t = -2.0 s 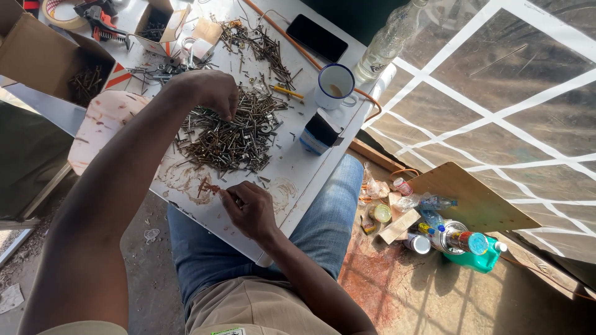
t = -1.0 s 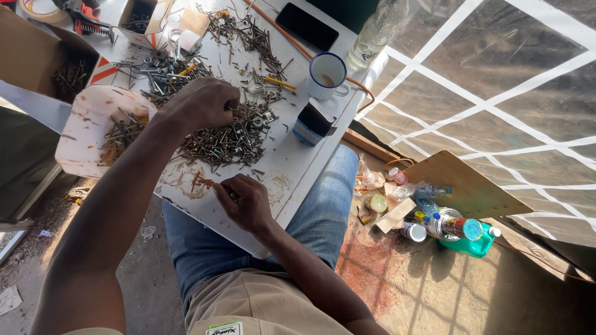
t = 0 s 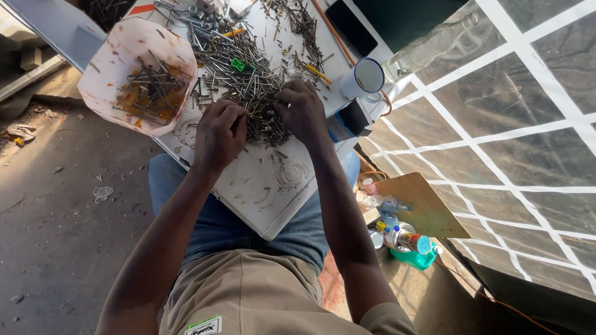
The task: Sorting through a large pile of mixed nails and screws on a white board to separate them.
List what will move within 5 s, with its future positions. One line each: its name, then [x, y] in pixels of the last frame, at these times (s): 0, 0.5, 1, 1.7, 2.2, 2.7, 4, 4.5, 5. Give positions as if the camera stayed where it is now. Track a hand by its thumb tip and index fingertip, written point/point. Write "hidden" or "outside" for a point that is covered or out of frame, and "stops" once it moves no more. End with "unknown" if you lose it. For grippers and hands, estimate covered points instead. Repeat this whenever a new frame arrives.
handful of dark nails: hidden [297, 105] hidden hidden [295, 115] hidden [283, 104] hidden hidden
left hand: [242, 114]/[247, 113] [241, 115]/[246, 114] [242, 117]/[245, 115] [242, 115]/[245, 114] [242, 115]/[245, 114] [242, 117]/[244, 115] [238, 115]/[243, 113] [232, 117]/[237, 113] [219, 108]/[226, 106]
right hand: [276, 105]/[275, 97] [303, 85]/[293, 88] [270, 109]/[272, 105] [269, 110]/[266, 102] [293, 97]/[289, 100] [254, 114]/[260, 113] [278, 83]/[277, 86] [263, 90]/[263, 91] [245, 123]/[244, 113]

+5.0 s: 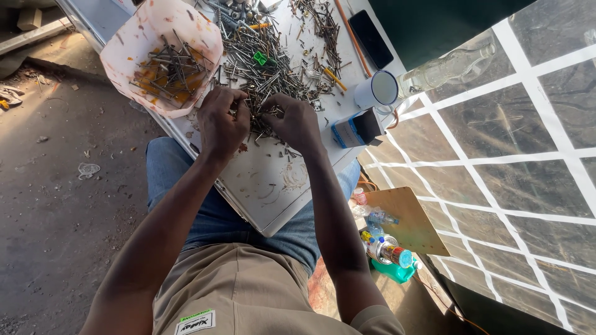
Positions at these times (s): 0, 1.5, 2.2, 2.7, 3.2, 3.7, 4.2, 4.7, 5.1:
handful of dark nails: hidden hidden hidden hidden [298, 110] [293, 111] [288, 111] [220, 85] outside
left hand: [239, 99]/[246, 97] [237, 97]/[243, 96] [236, 97]/[243, 95] [236, 97]/[243, 95] [236, 99]/[241, 96] [236, 97]/[240, 94] [232, 98]/[238, 94] [234, 103]/[233, 109] [235, 107]/[235, 112]
right hand: [261, 117]/[262, 107] [266, 112]/[274, 109] [279, 94]/[280, 100] [258, 110]/[264, 110] [303, 91]/[298, 96] [259, 93]/[263, 91] [283, 85]/[282, 87] [197, 54]/[198, 61] outside

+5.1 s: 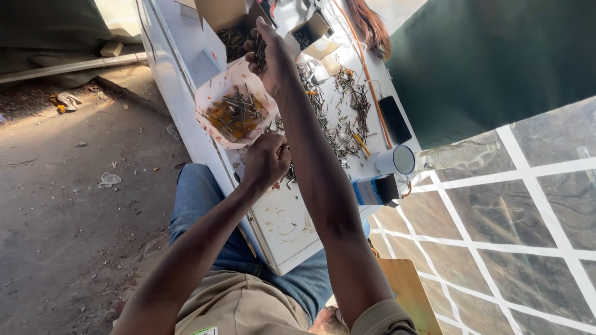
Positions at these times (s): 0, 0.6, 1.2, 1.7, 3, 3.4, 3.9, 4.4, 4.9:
left hand: [281, 147]/[280, 151] [282, 145]/[287, 143] [285, 139]/[292, 137] [284, 140]/[291, 139] [287, 143]/[293, 143] [279, 147]/[288, 147] [271, 150]/[281, 150] [282, 158]/[285, 152] [287, 154]/[294, 148]
right hand: [259, 19]/[253, 33] [304, 70]/[293, 77] [295, 152]/[295, 145] [317, 152]/[319, 144] [331, 137]/[326, 135] [293, 149]/[298, 146] [332, 145]/[328, 145] [317, 140]/[318, 150] [315, 141]/[313, 144]

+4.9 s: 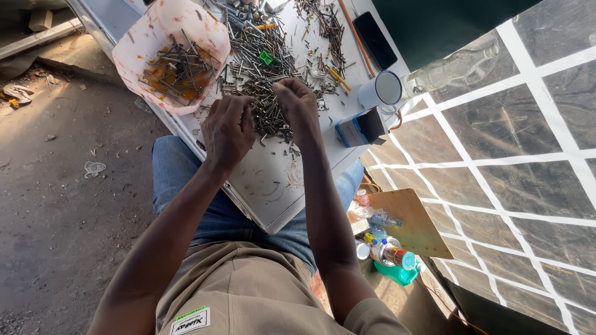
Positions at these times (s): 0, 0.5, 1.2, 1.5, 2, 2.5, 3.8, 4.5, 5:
green plastic piece: [265, 58] [265, 58] [265, 58] [265, 58] [265, 58] [265, 58] [287, 106] stops
large pile of mixed nails and screws: [264, 89] [264, 89] [264, 89] [264, 89] [264, 89] [264, 89] [274, 96] [281, 94] [281, 94]
left hand: [247, 109]/[252, 100] [232, 99]/[241, 94] [241, 107]/[249, 102] [253, 111]/[255, 102] [246, 112]/[237, 117] [245, 107]/[248, 103] [249, 105]/[250, 100] [271, 122]/[266, 122] [273, 125]/[267, 125]
right hand: [276, 87]/[275, 90] [252, 101]/[254, 97] [273, 95]/[262, 97] [260, 85]/[243, 100] [157, 44]/[174, 48] [281, 41]/[290, 38] [298, 113]/[291, 87] [285, 128]/[287, 118] [298, 116]/[298, 114]

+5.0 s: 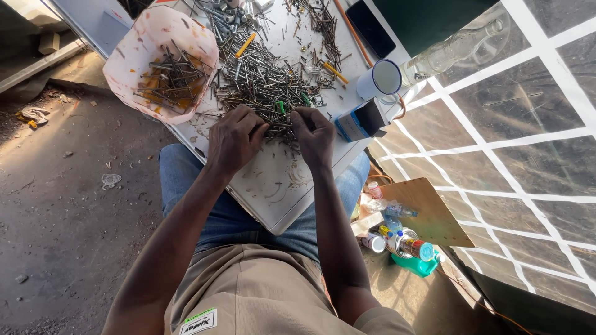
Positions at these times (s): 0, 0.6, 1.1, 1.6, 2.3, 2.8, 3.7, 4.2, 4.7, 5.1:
handful of thin brownish nails: hidden hidden hidden hidden hidden hidden [278, 165] [274, 166] [263, 163] [268, 167]
left hand: [267, 124]/[262, 124] [250, 108]/[253, 101] [244, 106]/[247, 100] [238, 104]/[241, 101] [239, 103]/[241, 101] [243, 105]/[246, 105] [269, 152]/[283, 161] [262, 148]/[277, 156] [253, 144]/[271, 148] [260, 147]/[279, 150]
right hand: [292, 112]/[292, 110] [278, 137]/[282, 131] [301, 119]/[299, 121] [298, 122]/[300, 121] [270, 139]/[274, 132] [312, 124]/[301, 125] [303, 134]/[274, 140] [310, 134]/[277, 138] [266, 168]/[276, 170] [276, 161]/[277, 164]

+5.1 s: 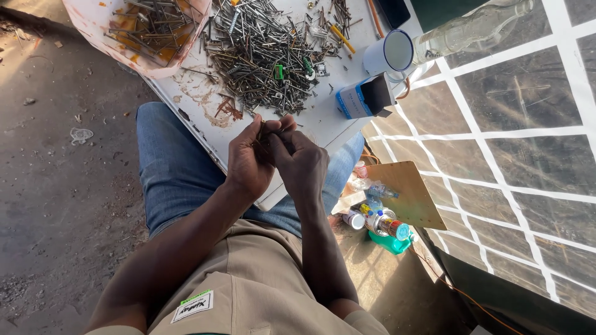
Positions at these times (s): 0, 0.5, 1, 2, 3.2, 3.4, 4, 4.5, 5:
handful of thin brownish nails: [264, 140] [262, 144] [257, 138] [226, 127] [230, 126] [234, 127] [226, 130] stops
left hand: [255, 118]/[277, 123] [259, 119]/[278, 124] [249, 114]/[263, 134] [216, 106]/[229, 121] [213, 105]/[237, 101] [222, 106]/[235, 102] [219, 98]/[224, 123] [200, 100]/[232, 111] [205, 103]/[232, 112]
right hand: [273, 135]/[274, 139] [261, 154]/[268, 145] [259, 150]/[264, 146] [256, 98]/[260, 84] [247, 120]/[244, 88] [244, 122]/[241, 100] [269, 102]/[264, 96] [258, 93]/[263, 91] [256, 78]/[258, 66]

